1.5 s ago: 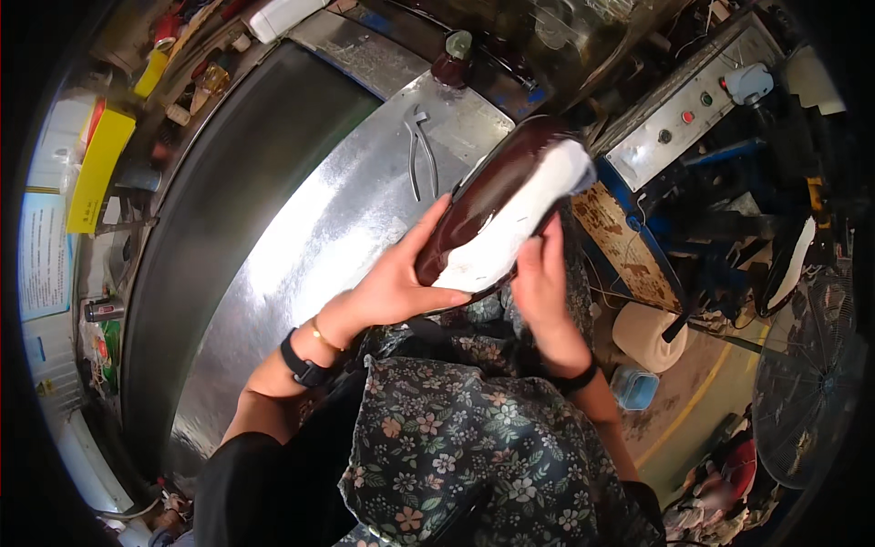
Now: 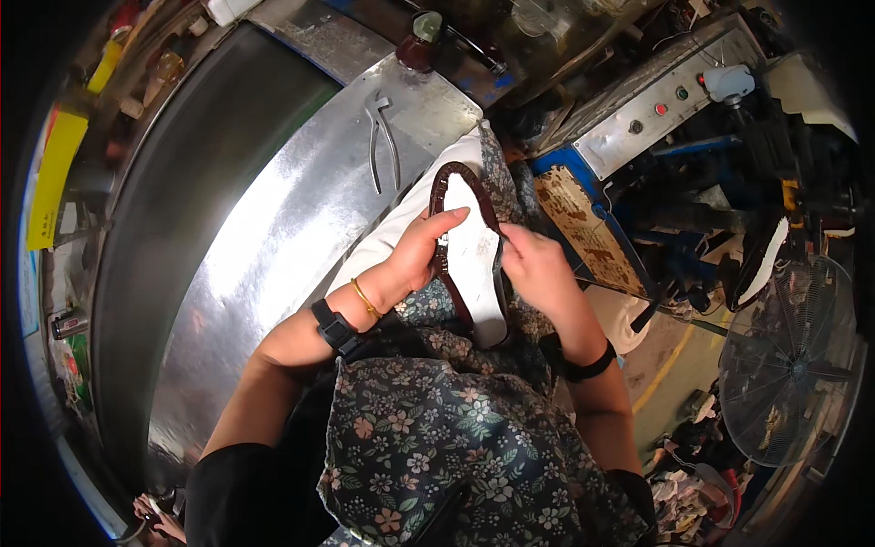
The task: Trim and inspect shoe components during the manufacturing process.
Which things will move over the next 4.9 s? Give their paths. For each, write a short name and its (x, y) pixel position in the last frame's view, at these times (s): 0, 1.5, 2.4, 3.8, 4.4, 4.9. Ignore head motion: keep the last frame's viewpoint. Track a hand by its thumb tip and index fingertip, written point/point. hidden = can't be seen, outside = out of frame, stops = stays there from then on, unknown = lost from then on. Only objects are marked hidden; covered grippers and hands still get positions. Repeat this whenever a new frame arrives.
glossy burgundy loafer: (469, 254) (304, 199) (254, 233) stops
glossy burgundy loafer: (756, 263) hidden (308, 314) (301, 307) (319, 302) (324, 298)
left hand: (461, 209)/(475, 208) (288, 160)/(296, 155) (264, 192)/(300, 212) (240, 217)/(271, 193) (264, 209)/(306, 180) (270, 203)/(310, 182)

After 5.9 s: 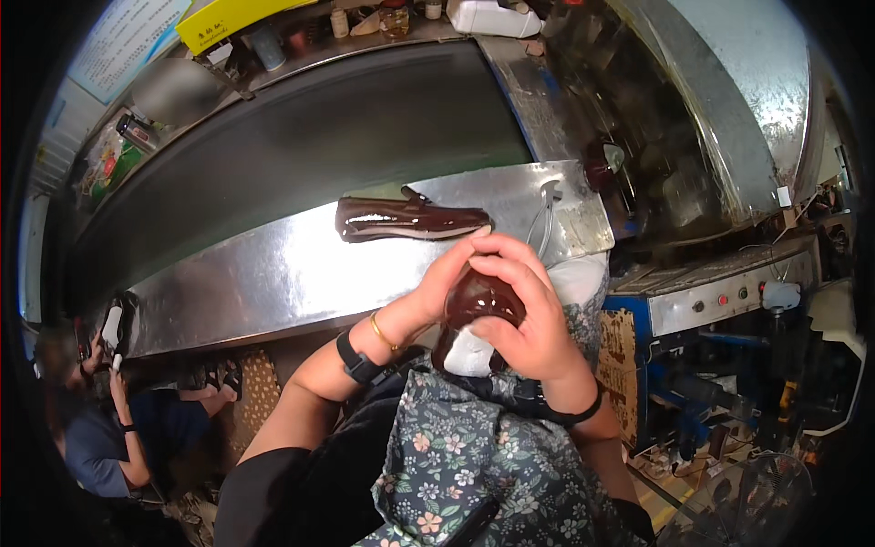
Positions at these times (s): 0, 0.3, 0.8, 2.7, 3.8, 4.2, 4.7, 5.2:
glossy burgundy loafer: (410, 219) (410, 219) (402, 229) (515, 354) (490, 309) (463, 297) (497, 312) (496, 322)
glossy burgundy loafer: (477, 323) (552, 369) (617, 205) stops
metal lasting pliers: (545, 216) (545, 216) (545, 216) (545, 216) (545, 216) (540, 224) (537, 339) (528, 336)
left hand: (471, 228)/(506, 250) (521, 334)/(544, 294) (347, 231)/(322, 223) (550, 294)/(560, 296) (498, 228)/(516, 237) (468, 200)/(481, 215) (525, 226)/(534, 242) (524, 242)/(529, 258)
right hand: (472, 328)/(484, 259) (627, 370)/(599, 344) (627, 217)/(642, 212) (531, 391)/(557, 352) (531, 221)/(505, 209) (523, 240)/(537, 242) (548, 391)/(527, 369) (522, 376)/(534, 367)

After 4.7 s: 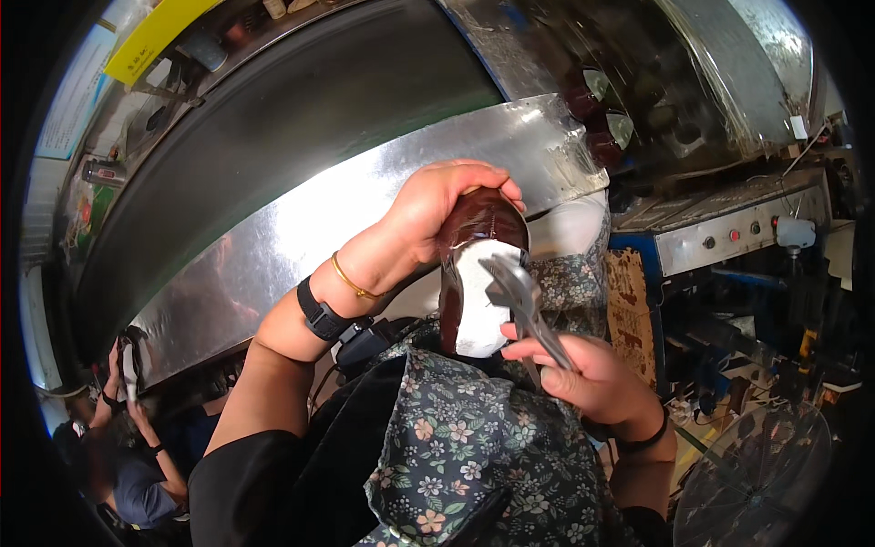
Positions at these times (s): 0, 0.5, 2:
glossy burgundy loafer: (483, 273) (490, 284) (510, 282)
left hand: (498, 172)/(512, 191) (503, 191)/(511, 209) (540, 229)/(550, 213)
right hand: (541, 372)/(517, 343) (516, 347)/(530, 334) (529, 350)/(546, 343)

